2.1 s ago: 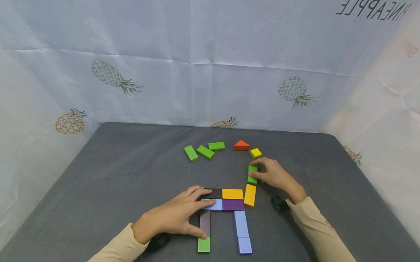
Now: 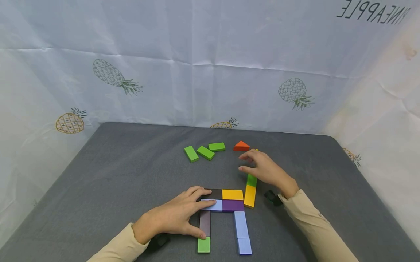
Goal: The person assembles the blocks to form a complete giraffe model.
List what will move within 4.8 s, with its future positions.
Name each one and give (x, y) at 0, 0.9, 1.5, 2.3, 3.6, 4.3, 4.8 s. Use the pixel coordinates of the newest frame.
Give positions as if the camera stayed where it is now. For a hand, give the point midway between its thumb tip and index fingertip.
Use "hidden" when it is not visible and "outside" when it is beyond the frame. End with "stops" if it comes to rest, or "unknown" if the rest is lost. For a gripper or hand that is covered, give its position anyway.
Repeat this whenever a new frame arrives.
green rectangular block: (217, 147) (217, 147) (216, 147) (216, 148) (233, 152) (244, 155) (251, 157)
right hand: (241, 166) (221, 156) (214, 152) (212, 151) (229, 154) (241, 157) (248, 158)

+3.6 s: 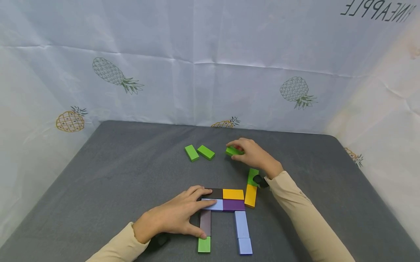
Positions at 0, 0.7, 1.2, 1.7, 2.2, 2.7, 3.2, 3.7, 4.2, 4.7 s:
green rectangular block: (234, 151) (245, 155) (251, 156) (258, 156) (263, 161) (257, 161) stops
right hand: (229, 153) (242, 157) (249, 157) (257, 157) (262, 159) (258, 157) stops

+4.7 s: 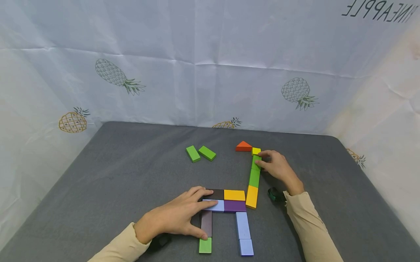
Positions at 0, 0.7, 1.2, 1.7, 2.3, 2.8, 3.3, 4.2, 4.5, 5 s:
green rectangular block: (207, 153) (207, 153) (207, 153) (207, 153) (207, 153) (207, 153) (211, 155) (220, 153) (226, 152) (238, 148)
right hand: (258, 160) (251, 156) (235, 150) (223, 150) (209, 153) (207, 154) (207, 157) (217, 154) (223, 152) (236, 148)

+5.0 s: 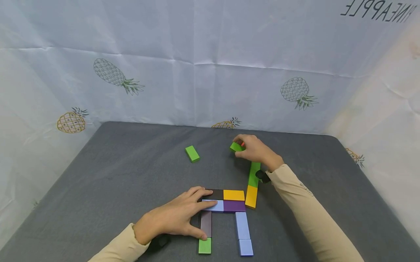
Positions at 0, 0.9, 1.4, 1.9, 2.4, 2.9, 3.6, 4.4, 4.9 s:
green rectangular block: (238, 148) (257, 145) (256, 146) (245, 144) (255, 144) (256, 148) stops
small yellow cube: (256, 151) (256, 151) (253, 153) (243, 153) stops
right hand: (235, 148) (256, 144) (254, 145) (244, 142) (253, 141) (256, 145) (257, 147) (259, 148) (254, 147)

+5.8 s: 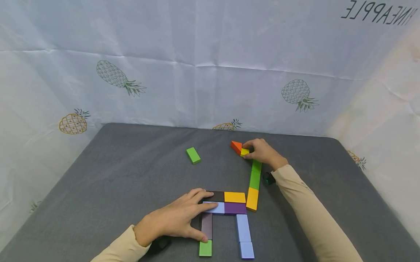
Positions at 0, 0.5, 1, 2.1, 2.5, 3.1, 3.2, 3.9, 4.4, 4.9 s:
small yellow cube: (245, 152) (250, 146) (255, 142) (260, 140) stops
right hand: (244, 152) (248, 146) (254, 142) (261, 140) (262, 142) (263, 143) (262, 143) (258, 145) (257, 142) (247, 142)

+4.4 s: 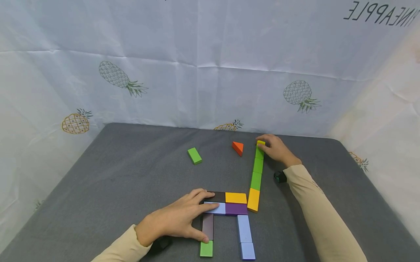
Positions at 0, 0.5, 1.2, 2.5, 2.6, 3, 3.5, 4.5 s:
red triangular block: (238, 148) (238, 148) (238, 147) (245, 145) (246, 144) (253, 142) (263, 141) (274, 144)
right hand: (259, 143) (249, 143) (238, 146) (244, 146) (245, 146) (252, 143) (260, 142) (273, 144)

